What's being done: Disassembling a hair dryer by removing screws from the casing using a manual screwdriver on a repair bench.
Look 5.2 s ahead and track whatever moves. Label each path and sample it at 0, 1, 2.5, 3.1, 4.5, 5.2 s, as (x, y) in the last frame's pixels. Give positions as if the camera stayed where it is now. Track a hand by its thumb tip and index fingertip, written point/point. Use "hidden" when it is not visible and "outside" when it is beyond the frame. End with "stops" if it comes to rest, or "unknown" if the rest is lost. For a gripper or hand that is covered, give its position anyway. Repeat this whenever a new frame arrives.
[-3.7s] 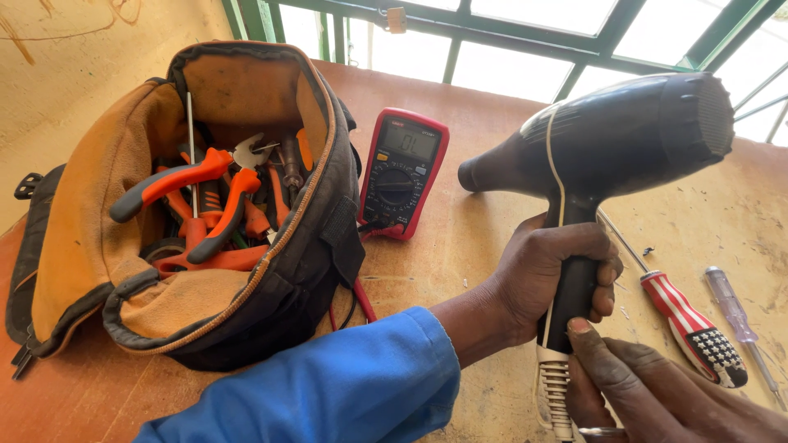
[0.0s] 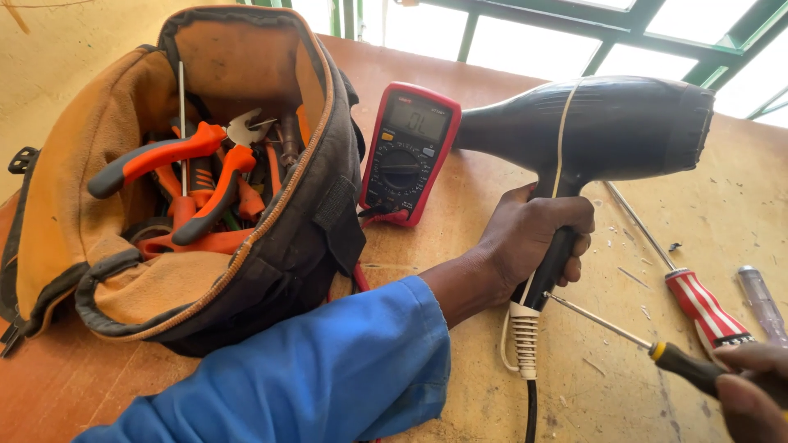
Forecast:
black and yellow screwdriver: (671, 358) (687, 341) (674, 346) (670, 348) (667, 342) (658, 349)
right hand: (721, 378)/(710, 359) (780, 385)/outside (769, 385)/(762, 336) (777, 366)/(760, 345) (769, 380)/(751, 332) (735, 346)/(693, 347)

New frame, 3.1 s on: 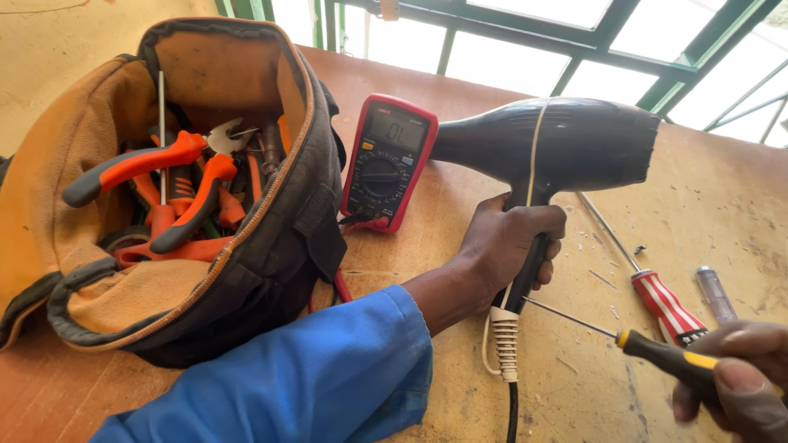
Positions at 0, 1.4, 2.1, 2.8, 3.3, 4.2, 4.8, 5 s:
black hair dryer: (542, 156) (541, 158) (540, 159) (573, 181) (572, 184) (580, 188) (582, 192) (583, 193)
black and yellow screwdriver: (638, 345) (635, 339) (626, 347) (634, 374) (629, 374) (617, 380) (625, 388) (623, 388)
left hand: (558, 228)/(546, 232) (557, 232)/(545, 237) (558, 231)/(546, 236) (583, 257)/(571, 257) (582, 254)/(564, 255) (586, 260)/(570, 261) (589, 265)/(574, 267) (588, 266)/(574, 268)
right hand: (731, 358)/(717, 339) (724, 371)/(709, 327) (694, 340)/(658, 343) (599, 372)/(639, 361) (592, 369)/(619, 353) (595, 385)/(621, 396) (600, 387)/(622, 375) (601, 380)/(628, 372)

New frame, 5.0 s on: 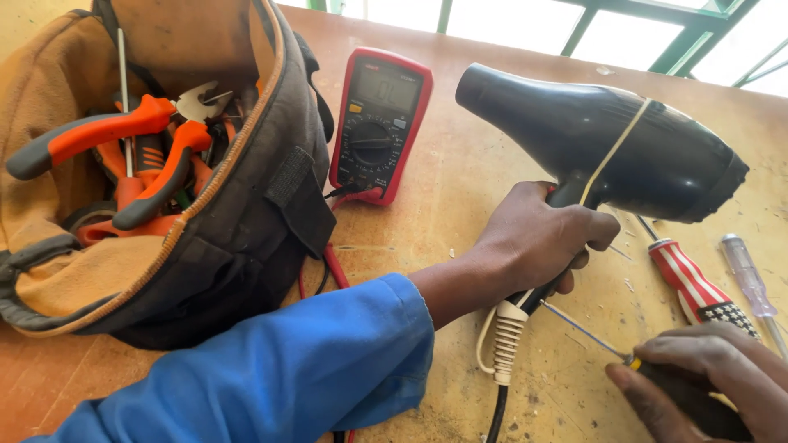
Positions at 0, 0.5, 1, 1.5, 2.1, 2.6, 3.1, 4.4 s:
black hair dryer: (600, 150) (598, 145) (598, 147) (608, 144) (617, 122) (638, 133) (631, 148) (616, 273)
black and yellow screwdriver: (638, 365) (613, 354) (631, 371) (606, 375) (681, 386) (670, 384) (664, 378) hidden
clear tester screwdriver: (752, 284) (752, 284) (752, 284) (752, 284) (752, 284) (752, 284) (752, 284) outside
left hand: (602, 234)/(587, 236) (599, 231)/(583, 234) (600, 235)/(583, 237) (602, 240)/(582, 244) (593, 213)/(589, 215) (596, 220)/(599, 218) (609, 242)/(593, 241) (653, 399)/(620, 373)
right hand: (613, 357)/(644, 349) (620, 357)/(628, 360) (595, 359)/(618, 352) (604, 358)/(617, 392) (668, 394)/(683, 371) (653, 407)/(660, 356) (669, 406)/(658, 379) outside

